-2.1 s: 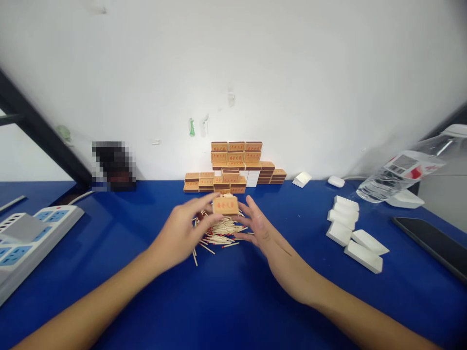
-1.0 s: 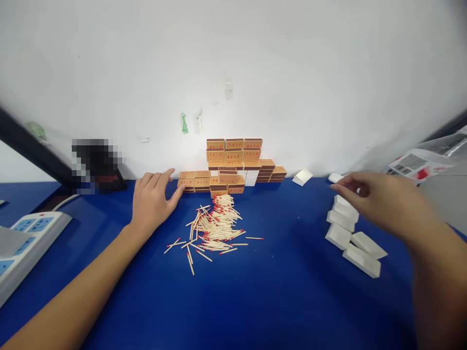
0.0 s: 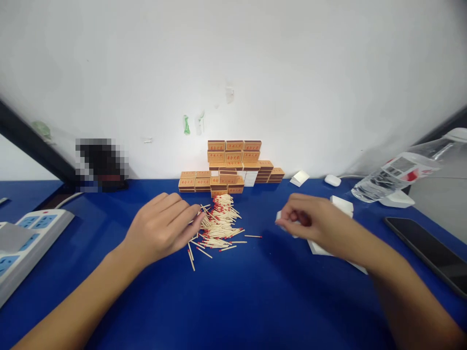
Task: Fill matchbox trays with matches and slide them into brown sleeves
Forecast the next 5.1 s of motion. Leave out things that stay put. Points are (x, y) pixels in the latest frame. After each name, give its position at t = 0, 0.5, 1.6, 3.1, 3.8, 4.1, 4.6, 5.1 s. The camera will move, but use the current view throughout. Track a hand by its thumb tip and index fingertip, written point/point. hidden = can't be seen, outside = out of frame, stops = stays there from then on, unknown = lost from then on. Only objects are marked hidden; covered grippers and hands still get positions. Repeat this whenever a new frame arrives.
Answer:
white matchbox tray: (287, 222) (241, 281) (244, 264) (241, 264) (241, 262) (238, 259) stops
red-tipped match: (253, 236) (253, 236) (251, 249) hidden hidden hidden hidden hidden
left hand: (198, 216)/(199, 214) (238, 300)/(232, 265) (237, 281)/(231, 263) (231, 276)/(225, 265) (232, 275)/(226, 262) (231, 270)/(227, 257) stops
right hand: (277, 223)/(286, 229) (252, 249)/(252, 241) (252, 252)/(257, 256) (244, 245)/(243, 246) (258, 229)/(261, 233) (250, 255)/(254, 258) (256, 235)/(260, 240) (255, 237)/(260, 241)

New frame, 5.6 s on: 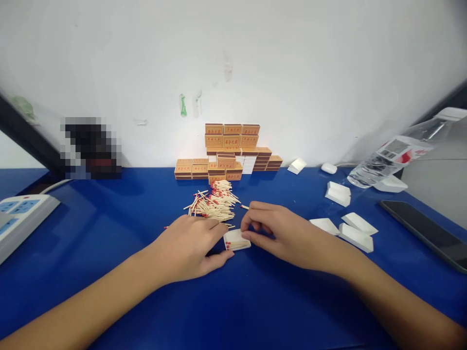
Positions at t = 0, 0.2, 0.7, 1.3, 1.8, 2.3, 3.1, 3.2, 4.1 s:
right hand: (248, 230)/(250, 235) (255, 217)/(258, 220) (260, 215)/(248, 216) (259, 217)/(264, 223) (249, 228)/(251, 233) (251, 230)/(251, 232) (243, 228)/(232, 235) (247, 221)/(236, 225) (251, 215)/(251, 218)

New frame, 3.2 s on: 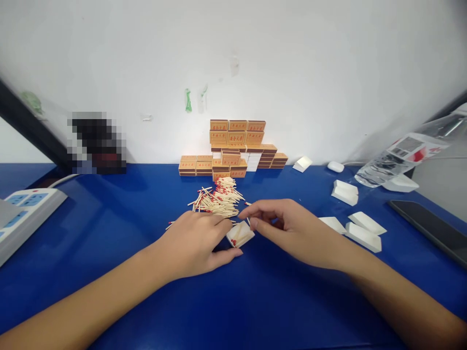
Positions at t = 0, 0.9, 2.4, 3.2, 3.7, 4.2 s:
right hand: (252, 220)/(241, 223) (255, 214)/(256, 218) (252, 216)/(249, 217) (254, 223)/(243, 222) (257, 225)/(254, 229) (249, 227)/(245, 234)

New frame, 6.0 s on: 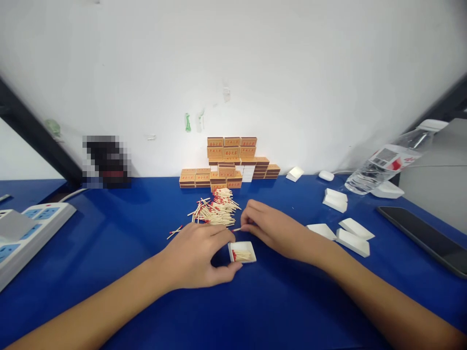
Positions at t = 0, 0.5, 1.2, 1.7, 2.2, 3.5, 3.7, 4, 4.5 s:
white matchbox tray: (242, 253) (247, 260) (246, 258) (240, 249) (237, 239) (238, 239) (239, 239) (238, 242) (238, 243)
bunch of red-tipped matches: hidden (223, 194) (221, 193) (223, 194) (242, 220) (238, 236) (238, 237) (237, 239) (235, 240)
left hand: (235, 262)/(232, 248) (240, 273)/(236, 255) (239, 274)/(229, 257) (234, 262)/(227, 248) (231, 250)/(227, 238) (233, 251)/(229, 237) (233, 251)/(230, 237) (234, 251)/(229, 238) (234, 252)/(226, 243)
right hand: (243, 226)/(245, 231) (240, 207)/(241, 206) (224, 197)/(227, 197) (228, 195)/(237, 200) (247, 222)/(248, 227) (248, 231)/(253, 237) (246, 234)/(248, 238) (245, 234)/(245, 240) (240, 238)/(237, 243)

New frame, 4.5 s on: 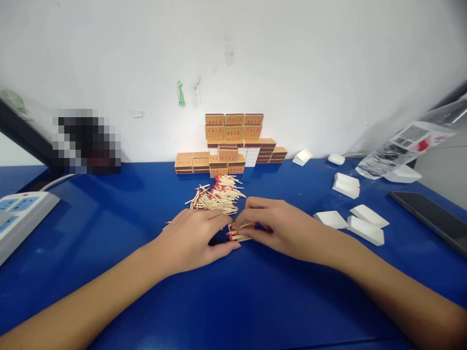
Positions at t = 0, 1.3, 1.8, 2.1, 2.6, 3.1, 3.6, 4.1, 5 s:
right hand: (243, 228)/(240, 233) (258, 227)/(242, 235) (243, 230)/(246, 231) (249, 223)/(246, 228) (246, 227)/(249, 231) (251, 238)/(234, 251) (253, 231)/(242, 240) (248, 231)/(246, 236) (244, 234)/(247, 236)

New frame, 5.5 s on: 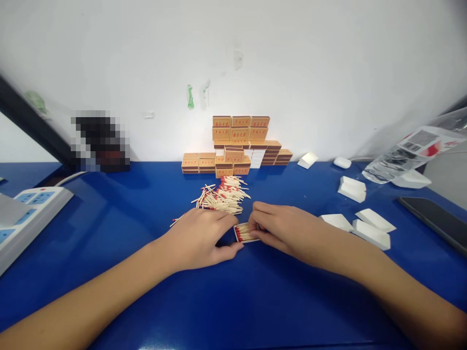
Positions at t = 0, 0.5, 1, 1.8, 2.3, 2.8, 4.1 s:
left hand: (237, 244)/(229, 235) (237, 246)/(234, 235) (239, 251)/(237, 237) (236, 238)/(233, 226) stops
right hand: (252, 233)/(257, 238) (258, 212)/(254, 217) (244, 196)/(245, 197) (258, 221)/(259, 226) (260, 221)/(260, 227) (254, 229)/(251, 234) (253, 212)/(254, 216)

